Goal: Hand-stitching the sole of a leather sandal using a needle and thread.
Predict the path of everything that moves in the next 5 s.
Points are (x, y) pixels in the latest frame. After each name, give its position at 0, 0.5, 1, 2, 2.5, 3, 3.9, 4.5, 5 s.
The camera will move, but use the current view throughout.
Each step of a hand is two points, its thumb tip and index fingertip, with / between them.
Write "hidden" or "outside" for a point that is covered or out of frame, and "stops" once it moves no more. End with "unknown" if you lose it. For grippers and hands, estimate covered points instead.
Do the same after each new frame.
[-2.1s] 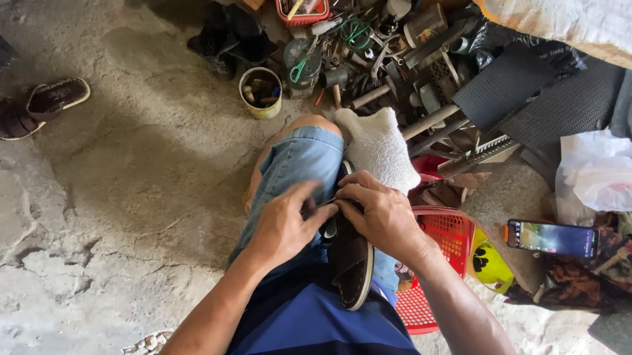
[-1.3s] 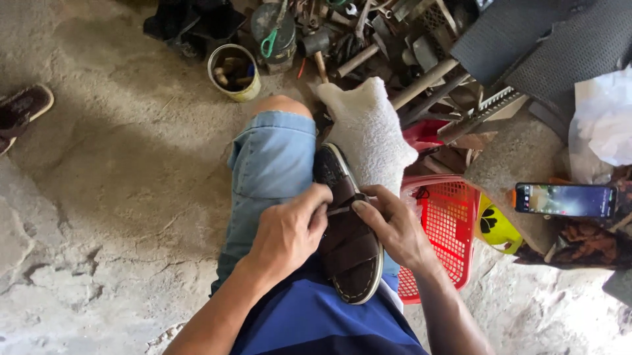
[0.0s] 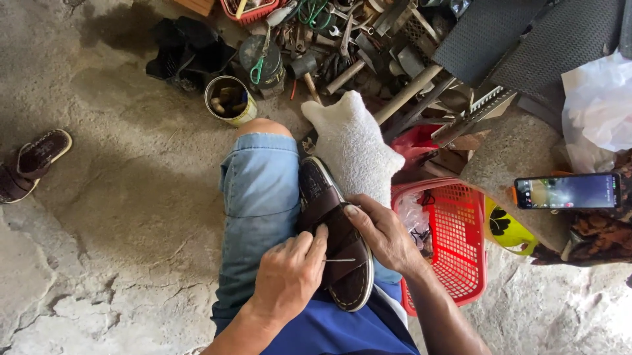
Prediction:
brown leather sandal: (337, 235) (339, 235) (338, 233) (337, 235) (340, 237) (347, 232) (340, 224) stops
stitching awl needle: (335, 260) (334, 243) (148, 274) (318, 261) (313, 251) (326, 246) (341, 240) (348, 218) (342, 219)
thin dark thread: (330, 220) (307, 234) (283, 248) (370, 223) hidden hidden hidden hidden hidden
left hand: (318, 248)/(322, 224) (317, 236)/(322, 224) (177, 261)/(181, 255) (315, 261)/(325, 239) (315, 256)/(325, 243) (329, 249)/(337, 241) (318, 273)/(333, 244) (332, 255)/(343, 222) (328, 252)/(337, 221)
right hand: (352, 211)/(342, 206) (354, 213)/(346, 206) (364, 220)/(347, 218) (421, 243)/(426, 256) (351, 296)/(366, 238) (359, 289)/(365, 276) (389, 250)/(371, 251) (385, 247)/(366, 246) (378, 257)/(364, 251)

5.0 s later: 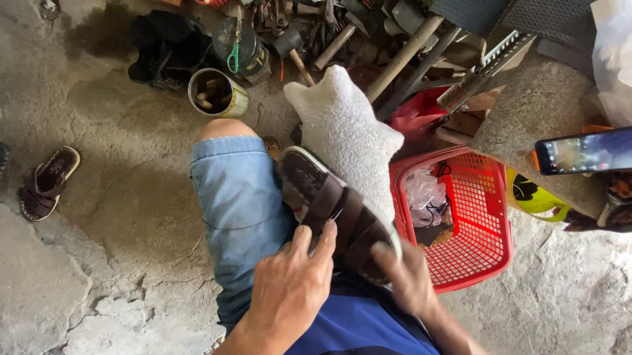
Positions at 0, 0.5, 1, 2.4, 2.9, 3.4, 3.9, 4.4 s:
brown leather sandal: (341, 215) (336, 222) (334, 216) (333, 256) (331, 254) (327, 252) (327, 252) (315, 271)
stitching awl needle: (335, 217) (316, 227) hidden (325, 245) (323, 243) (275, 254) (276, 242) (279, 238)
left hand: (323, 254)/(329, 220) (298, 248)/(319, 224) (313, 244)/(331, 220) (328, 250)/(314, 250) (325, 250)/(313, 248) (302, 259)/(261, 269) (291, 248)/(257, 263) (293, 246)/(261, 256)
right hand: (383, 250)/(370, 242) (355, 272)/(349, 229) (356, 272)/(353, 221) (362, 252)/(355, 240) (355, 252)/(345, 229) (351, 247)/(345, 224) (372, 263)/(355, 258) (298, 249)/(287, 226)

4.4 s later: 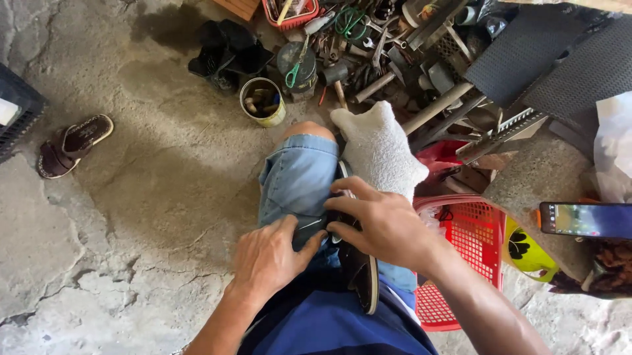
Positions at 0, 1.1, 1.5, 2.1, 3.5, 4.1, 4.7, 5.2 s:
brown leather sandal: (355, 247) (355, 238) (358, 227) (362, 218) (365, 226) (365, 226) (366, 229) (363, 232)
stitching awl needle: (307, 225) (302, 217) (334, 220) (334, 213) (232, 248) (339, 247) (345, 246) (346, 253)
thin dark thread: hidden hidden hidden hidden (319, 232) (362, 238) (410, 245) (362, 234)
left hand: (320, 233)/(286, 239) (321, 214)/(326, 216) (336, 235)/(330, 250) (338, 213)/(328, 217) (248, 255)/(251, 262) (331, 240)/(333, 233) (346, 247)/(355, 239) (347, 252)/(356, 241)
right hand: (338, 228)/(330, 207) (340, 210)/(341, 207) (366, 251)/(374, 202) (389, 237)/(397, 257) (467, 232)/(472, 253) (377, 233)/(375, 219) (433, 247)/(437, 265) (378, 301)/(386, 274)

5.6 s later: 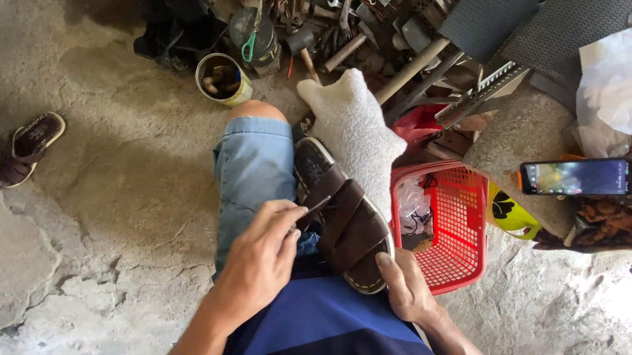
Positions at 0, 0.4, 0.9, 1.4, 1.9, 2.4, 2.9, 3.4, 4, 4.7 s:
brown leather sandal: (344, 215) (330, 217) (341, 212) (344, 210) (347, 209) (350, 210) (350, 210) (352, 212) (346, 203) (339, 215)
stitching awl needle: (314, 208) (329, 235) (332, 213) (346, 208) (349, 208) (348, 210) (347, 208) (347, 213) hidden hidden
thin dark thread: (302, 216) (260, 211) (260, 211) (260, 211) (260, 211) (260, 211) (260, 211) (260, 211) (260, 211) hidden
left hand: (298, 235)/(304, 207) (307, 271)/(318, 235) (311, 244)/(316, 212) (329, 233)/(334, 207) (332, 233)/(337, 206) (327, 243)/(342, 209) (325, 244)/(340, 210) (325, 247)/(344, 213) (330, 237)/(349, 211) (314, 232)/(333, 213)
right hand: (383, 260)/(379, 273) (359, 265)/(352, 285) (386, 253)/(356, 253) (397, 246)/(396, 273) (399, 243)/(400, 268) (401, 244)/(402, 267) (401, 244)/(400, 266) (377, 250)/(371, 249) (365, 247)/(361, 216) (367, 237)/(363, 216)

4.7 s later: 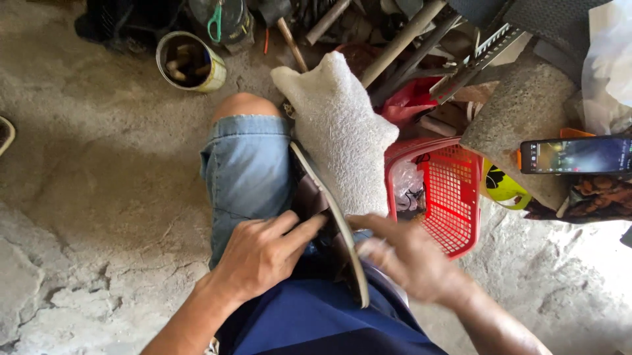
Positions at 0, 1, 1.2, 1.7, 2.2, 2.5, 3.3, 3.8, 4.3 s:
brown leather sandal: (328, 219) (319, 231) (313, 227) (322, 222) (332, 216) (332, 221) (317, 233) (320, 237) (322, 229)
stitching awl needle: hidden (309, 223) (300, 207) (307, 214) (307, 211) (305, 213) (275, 226) (279, 221) (294, 228)
thin dark thread: hidden hidden (327, 209) (345, 215) hidden hidden hidden hidden hidden
left hand: (302, 238)/(322, 217) (304, 224)/(296, 227) (299, 217)/(291, 215) (303, 225)/(292, 174) (310, 226)/(301, 168) (312, 223)/(286, 177) (288, 226)/(252, 229) (293, 232)/(261, 230) (312, 230)/(303, 220)
right hand: (360, 243)/(355, 214) (339, 230)/(332, 219) (342, 222)/(336, 212) (364, 230)/(363, 203) (357, 226)/(350, 193) (358, 221)/(354, 189) (375, 232)/(362, 206) (298, 222)/(303, 219) (308, 219)/(308, 213)

